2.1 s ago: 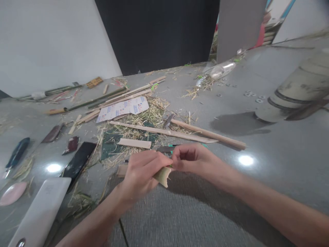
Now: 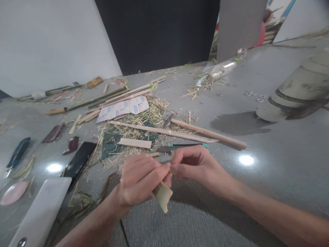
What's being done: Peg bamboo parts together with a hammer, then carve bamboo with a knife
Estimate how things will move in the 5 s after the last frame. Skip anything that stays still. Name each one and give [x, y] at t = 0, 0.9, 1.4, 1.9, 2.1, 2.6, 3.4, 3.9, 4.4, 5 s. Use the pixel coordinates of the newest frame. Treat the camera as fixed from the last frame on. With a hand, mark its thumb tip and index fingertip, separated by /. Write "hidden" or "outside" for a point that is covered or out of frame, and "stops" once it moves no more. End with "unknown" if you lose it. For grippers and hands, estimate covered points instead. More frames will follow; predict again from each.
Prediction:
short split bamboo piece: [162, 194] [159, 194] [161, 189] [158, 184] [158, 184] [161, 186] [161, 181] stops
small bright green wad: hidden [169, 172] [168, 172] [169, 165] [168, 165] [168, 172] [170, 165] [169, 165] [170, 165] [175, 156]
left hand: [171, 170]/[171, 172] [169, 171]/[169, 177] [170, 172]/[169, 176] [172, 168]/[172, 164] [172, 168]/[170, 166] [175, 172]/[167, 173] [171, 165]/[170, 165] [173, 165]/[170, 168] [172, 167]/[170, 168] [174, 168]/[174, 163]
right hand: [169, 172]/[176, 176] [168, 169]/[174, 176] [167, 174]/[172, 176] [172, 161]/[171, 170] [171, 162]/[170, 170] [167, 173]/[168, 173] [169, 162]/[170, 169] [169, 161]/[169, 172] [169, 161]/[170, 171] [169, 162]/[169, 165]

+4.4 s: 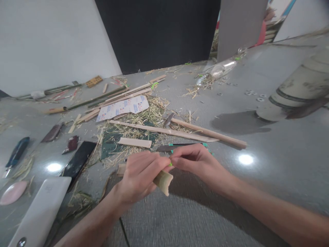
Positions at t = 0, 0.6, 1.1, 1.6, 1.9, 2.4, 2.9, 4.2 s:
short split bamboo piece: [162, 181] [163, 179] [156, 176] [153, 176] [154, 176] [155, 176] [153, 168] [143, 160]
black and green utility knife: [173, 148] [173, 148] [173, 148] [173, 148] [173, 148] [180, 149] [176, 147] [181, 144]
small bright green wad: [171, 165] [175, 155] [178, 148] [183, 150] [187, 145] hidden hidden hidden
left hand: [173, 167]/[170, 167] [175, 167]/[174, 162] [169, 163]/[168, 158] [166, 162]/[165, 158] [166, 164]/[166, 159] [168, 165]/[166, 160] [164, 165]/[166, 159] [149, 135]/[156, 145]
right hand: [169, 161]/[170, 170] [170, 161]/[169, 165] [176, 151]/[173, 150] [181, 158]/[180, 155] [181, 147]/[180, 144] [178, 148]/[179, 148] [176, 150]/[177, 146] [177, 147]/[182, 142]

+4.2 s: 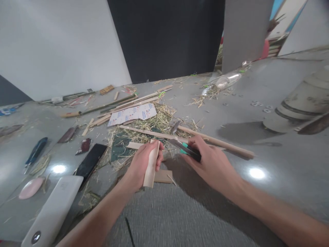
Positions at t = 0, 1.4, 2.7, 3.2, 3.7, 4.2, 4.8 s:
black and green utility knife: [189, 150] [193, 155] [193, 155] [193, 157] [190, 156] [190, 159] [187, 161]
left hand: [158, 141]/[164, 150] [159, 139]/[161, 158] [159, 140]/[163, 157] [161, 141]/[164, 159] [158, 139]/[162, 156] stops
right hand: [184, 153]/[189, 149] [190, 155]/[187, 150] [189, 155]/[187, 155] [189, 157]/[188, 157] [186, 157]/[186, 158] [184, 160]/[183, 158] [182, 162]/[180, 160]

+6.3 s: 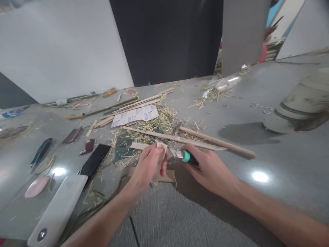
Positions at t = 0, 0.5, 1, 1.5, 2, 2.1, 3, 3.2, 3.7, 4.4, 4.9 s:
short split bamboo piece: [158, 163] [163, 159] [164, 153] [162, 153] [161, 153] [160, 152] [162, 153] [161, 152] [164, 152] [165, 147] [163, 146]
black and green utility knife: [188, 157] [185, 156] [185, 155] [184, 156] [186, 155] [187, 153] [187, 152] [190, 149] [185, 155] [190, 146] [189, 148]
left hand: [163, 147]/[168, 159] [171, 155]/[170, 158] [178, 153]/[169, 159] [178, 153]/[169, 161] [177, 151]/[165, 162] [175, 150]/[164, 160] [177, 151]/[166, 161] [176, 151]/[166, 161] [177, 152]/[171, 156] [172, 148]/[167, 159] [168, 146]/[169, 149]
right hand: [185, 159]/[185, 158] [184, 161]/[184, 158] [184, 159]/[186, 155] [185, 157]/[187, 156] [183, 159]/[188, 154] [184, 157]/[189, 153] [184, 156]/[190, 153] [186, 153]/[192, 150] [184, 159]/[187, 156] [187, 149]/[193, 145] [187, 152]/[192, 149]

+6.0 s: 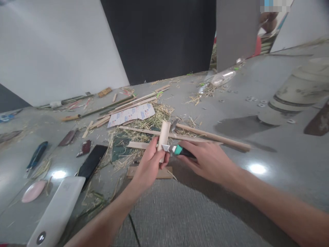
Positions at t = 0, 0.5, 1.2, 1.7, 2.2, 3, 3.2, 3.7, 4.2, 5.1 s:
short split bamboo piece: [163, 141] [168, 141] [163, 140] [167, 138] [167, 139] [182, 148] [170, 141] [169, 141] [171, 135] [172, 141]
black and green utility knife: [181, 151] [190, 137] [183, 149] [188, 145] [213, 117] [227, 103] [218, 116] [190, 145] [196, 124] [197, 128]
left hand: [167, 149]/[169, 145] [172, 149]/[174, 150] [166, 146]/[167, 142] [171, 147]/[171, 142] [170, 147]/[174, 145] [178, 155]/[177, 167] [172, 149]/[174, 158] [173, 149]/[170, 161] [173, 142]/[169, 155] [175, 142]/[166, 157]
right hand: [180, 154]/[183, 151] [189, 139]/[192, 133] [182, 152]/[183, 148] [185, 149]/[187, 143] [209, 120]/[214, 124] [217, 110]/[228, 119] [213, 116]/[223, 122] [187, 147]/[191, 143] [190, 129]/[200, 127] [186, 128]/[186, 137]

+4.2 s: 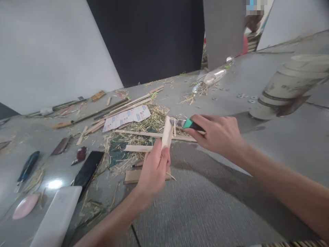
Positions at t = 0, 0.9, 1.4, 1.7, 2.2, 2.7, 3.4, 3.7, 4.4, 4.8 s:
short split bamboo piece: [167, 137] [169, 142] [161, 140] [156, 152] [172, 158] [170, 160] [173, 164] stops
black and green utility knife: [191, 124] [192, 128] [190, 131] [184, 145] [194, 146] [190, 149] [196, 149] [195, 149] [195, 152] [193, 152]
left hand: [169, 144]/[166, 157] [172, 143]/[164, 159] [157, 139]/[150, 133] [151, 136]/[152, 144] [177, 146]/[168, 157] [171, 147]/[163, 158] [180, 148]/[171, 159] [178, 148]/[167, 158] [181, 148]/[171, 158] [178, 148]/[167, 157]
right hand: [185, 129]/[195, 126] [181, 129]/[182, 137] [176, 142]/[179, 142] [178, 154]/[180, 152] [188, 152]/[197, 144] [183, 151]/[192, 148] [189, 152]/[199, 149] [187, 152]/[196, 150] [187, 155]/[198, 153] [186, 156]/[196, 153]

